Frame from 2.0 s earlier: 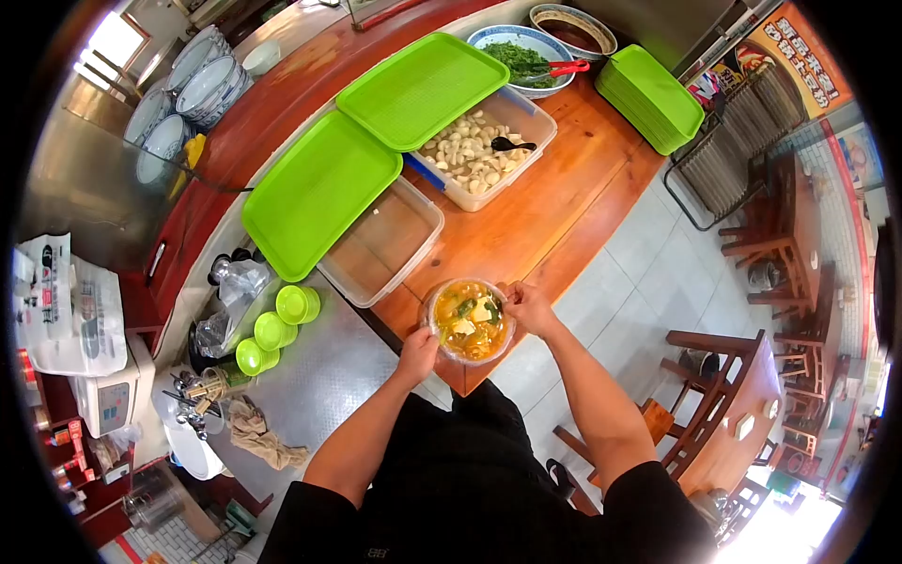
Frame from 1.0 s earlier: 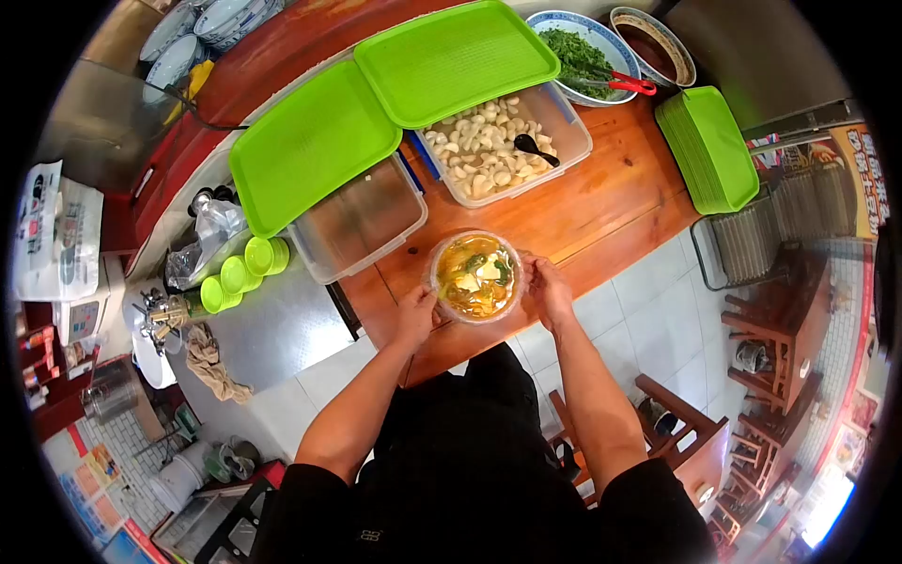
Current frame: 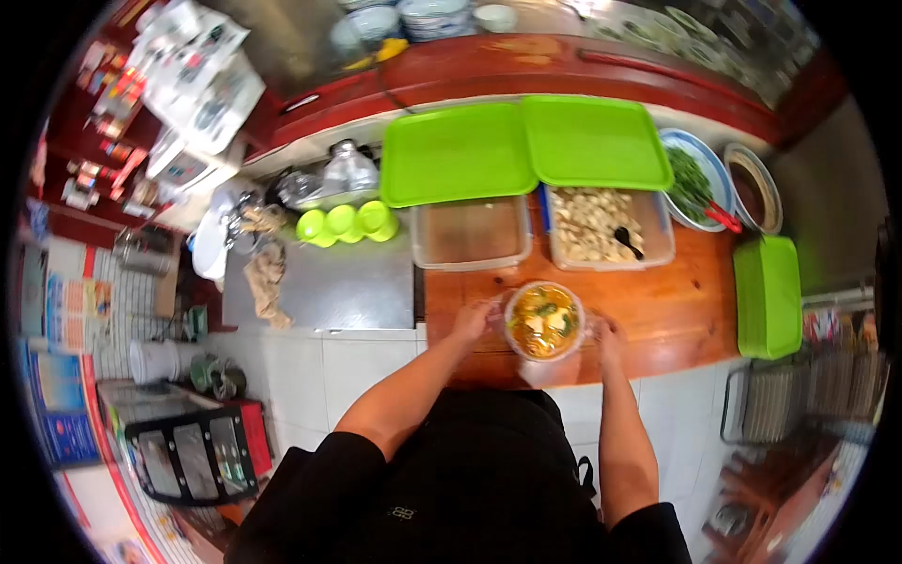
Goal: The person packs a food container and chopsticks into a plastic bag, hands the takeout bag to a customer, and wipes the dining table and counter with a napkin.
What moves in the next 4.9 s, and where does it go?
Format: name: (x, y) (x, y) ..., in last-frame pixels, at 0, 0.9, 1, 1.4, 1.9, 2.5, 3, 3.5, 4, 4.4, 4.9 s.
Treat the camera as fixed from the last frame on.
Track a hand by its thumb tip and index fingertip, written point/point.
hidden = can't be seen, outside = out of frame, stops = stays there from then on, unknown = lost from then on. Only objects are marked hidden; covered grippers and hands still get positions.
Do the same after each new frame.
beige cleaning rag: (266, 282) (256, 274) (262, 275) (280, 288) (253, 285) (209, 272) stops
white printed takeout bag: hidden hidden hidden hidden hidden (170, 69) (153, 77) (217, 158) (239, 243) (260, 223) (259, 253)
bundle of white printed plastic bags: (194, 70) (194, 70) (194, 70) (194, 70) (194, 70) (171, 67) (154, 59) (161, 71) (175, 109) stops
left hand: (490, 300)/(494, 303) (265, 273)/(247, 264) (265, 273)/(253, 262) (270, 292)/(281, 287) (237, 276)/(240, 269) (164, 166)/(159, 143) (154, 92)/(167, 87) (155, 123)/(152, 108) (234, 258)/(250, 254) (240, 235)/(254, 227) (240, 252)/(262, 250)
right hand: (599, 317)/(599, 312) (344, 338)/(349, 328) (310, 330)/(315, 320) (278, 296)/(286, 287) (217, 263)/(217, 244) (178, 94)/(184, 82) (164, 108)/(169, 106) (217, 216)/(221, 210) (240, 186)/(242, 194) (311, 238)/(309, 249) (280, 253)/(281, 257)

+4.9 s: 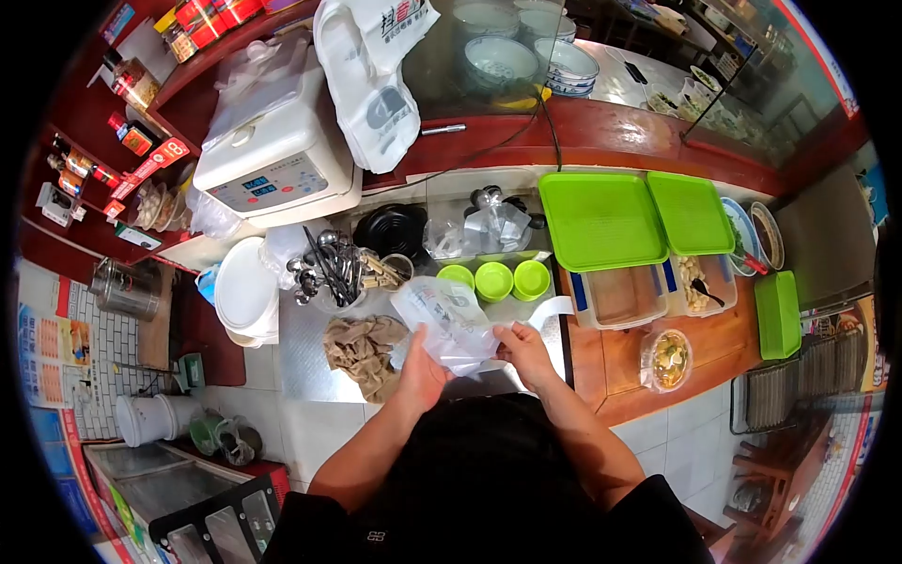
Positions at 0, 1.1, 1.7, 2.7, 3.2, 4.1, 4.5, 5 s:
white printed takeout bag: (451, 327) (463, 352) (472, 350) (461, 357) (476, 365) (479, 366) (484, 274) (486, 366)
left hand: (421, 327)/(445, 322) (463, 376)/(458, 394) (427, 374)/(418, 361) (432, 354)/(439, 334) (431, 366)/(431, 349) (437, 365)/(439, 333) (388, 316)/(377, 282) (446, 371)/(451, 362)
right hand: (498, 328)/(490, 332) (449, 395)/(451, 394) (519, 317)/(521, 316) (480, 362)/(490, 355) (524, 353)/(533, 346) (535, 365)/(541, 356) (582, 349)/(625, 349) (521, 357)/(528, 351)

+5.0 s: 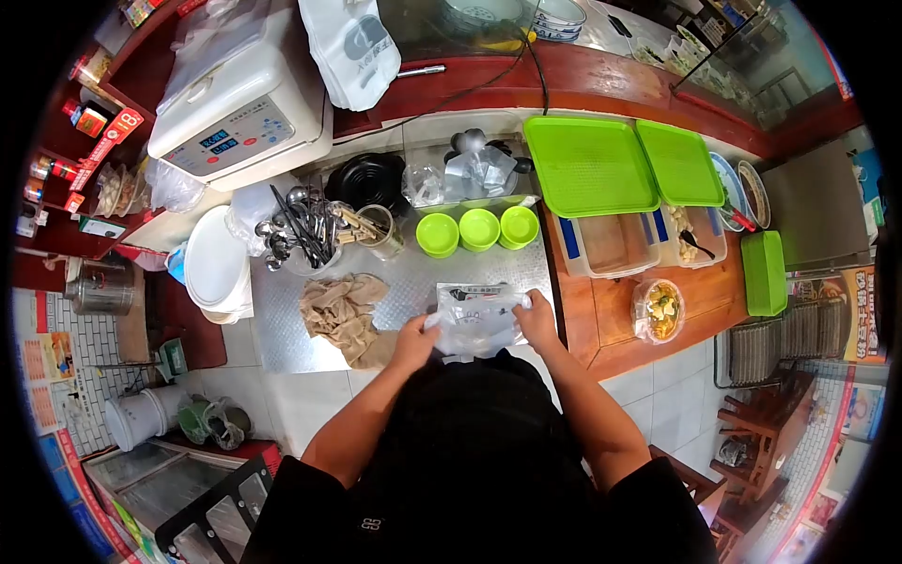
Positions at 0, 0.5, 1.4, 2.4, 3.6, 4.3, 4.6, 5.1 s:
white printed takeout bag: (476, 320) (464, 317) (470, 299) (463, 300) (463, 292) (477, 303) stops
left hand: (434, 329)/(438, 319) (410, 302)/(430, 300) (420, 285)/(409, 275) (458, 331)/(461, 324) (476, 322)/(475, 292) (639, 332)/(629, 324) (644, 318)/(640, 319) (649, 306)/(651, 311)
right hand: (513, 309)/(520, 302) (512, 299)/(507, 300) (529, 281)/(509, 282) (495, 297)/(491, 285) (494, 315)/(492, 300) (689, 314)/(679, 316) (682, 301)/(675, 306) (696, 299)/(691, 302)

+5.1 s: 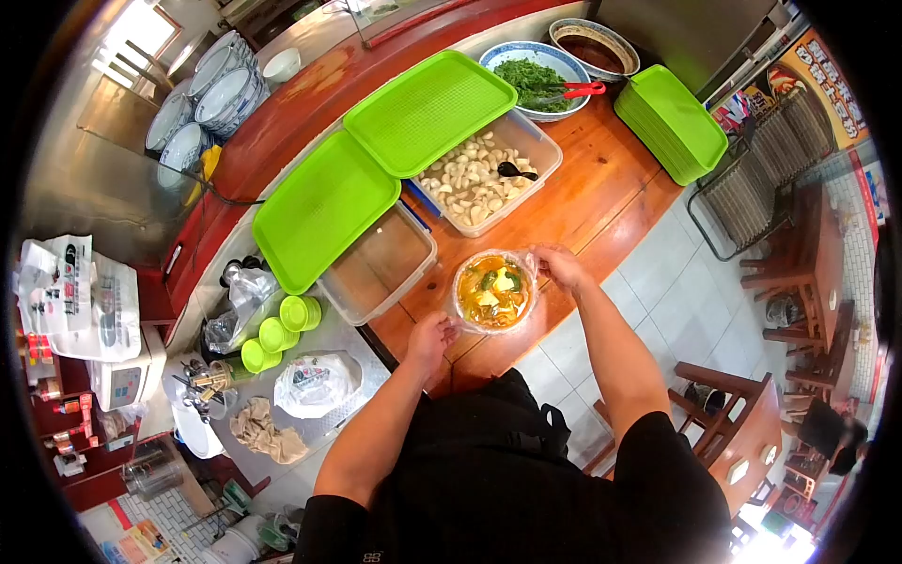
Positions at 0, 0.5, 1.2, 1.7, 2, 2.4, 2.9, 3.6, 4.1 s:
clear bag of noodle soup: (493, 292) (488, 294) (478, 287) (466, 299) (458, 298) (448, 300) (392, 377) (237, 418) (237, 412)
white printed takeout bag: (316, 384) (316, 384) (316, 384) (316, 384) (316, 384) (316, 384) (316, 384) (317, 379) (293, 397)
left hand: (440, 313)/(449, 315) (454, 309)/(459, 312) (487, 307)/(495, 291) (473, 333)/(475, 338) (472, 337)/(474, 340) (465, 341)/(470, 346) (366, 379)/(371, 375) (277, 395)/(282, 395) (255, 403)/(258, 402)
right hand: (531, 249)/(527, 256) (516, 287)/(532, 295) (496, 296)/(489, 295) (491, 297)/(488, 306) (496, 289)/(487, 295) (516, 296)/(496, 294) (453, 402)/(432, 370) (240, 422)/(243, 421) (238, 405)/(243, 402)

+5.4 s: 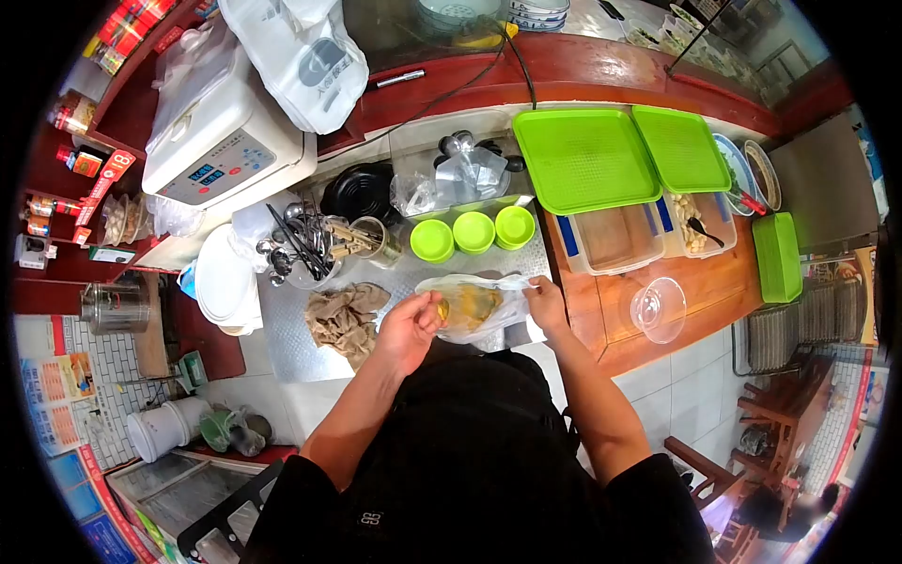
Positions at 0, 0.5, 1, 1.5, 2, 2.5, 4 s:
clear bag of noodle soup: (467, 307) (450, 296) (435, 290) (417, 289) (416, 281) (422, 285) (441, 295)
white printed takeout bag: (479, 316) (463, 307) (448, 302) (444, 295) (441, 288) (443, 292) (464, 304)
left hand: (425, 294)/(436, 298) (413, 289)/(422, 289) (411, 290)/(421, 292) (397, 291)/(412, 294) (396, 285)/(409, 291) (399, 286)/(413, 292) (414, 300)/(424, 301)
right hand: (525, 289)/(529, 285) (508, 274)/(511, 267) (428, 243)/(427, 233) (408, 187)/(404, 186) (412, 204)/(414, 200) (418, 194)/(419, 191) (502, 282)/(514, 267)

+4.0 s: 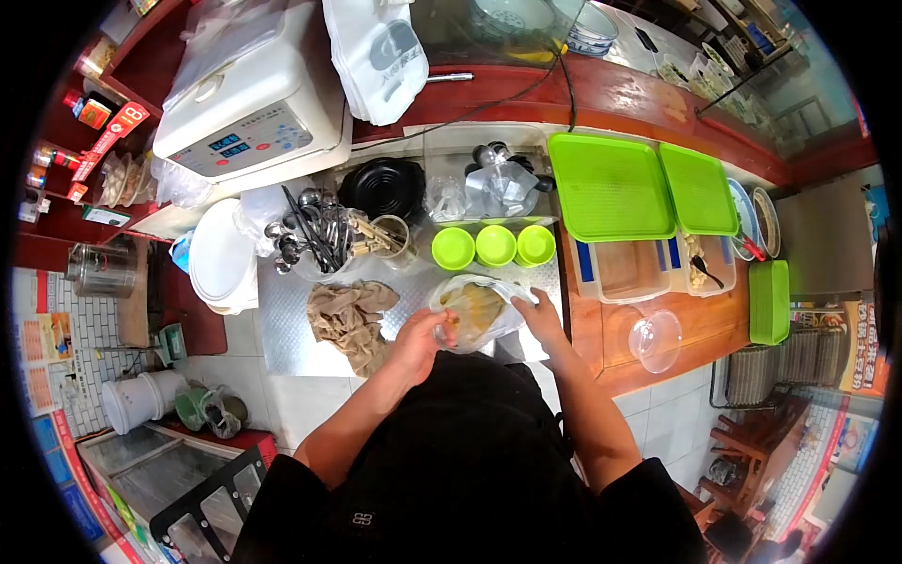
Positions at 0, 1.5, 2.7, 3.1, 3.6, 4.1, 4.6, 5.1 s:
clear bag of noodle soup: (469, 310) (443, 300) (481, 309) (475, 308) (469, 318) (474, 300) (467, 312) (466, 311)
white printed takeout bag: (479, 317) (433, 300) (494, 317) (485, 313) (474, 324) (476, 312) (468, 319) (469, 318)
wrapped disposable chopsticks: hidden (371, 221) (529, 295) stops
left hand: (442, 313)/(449, 314) (438, 309)/(448, 316) (443, 306)/(453, 311) (440, 305)/(450, 312) (452, 308)/(460, 316) (464, 315)/(472, 326) (435, 303)/(448, 309) (439, 303)/(453, 294)
right hand: (520, 301)/(532, 287) (374, 217)/(376, 207) (559, 315)/(558, 315) (548, 286)/(541, 294) (497, 342)/(496, 350) (474, 303)/(469, 321) (497, 299)/(485, 302) (506, 320)/(481, 305)

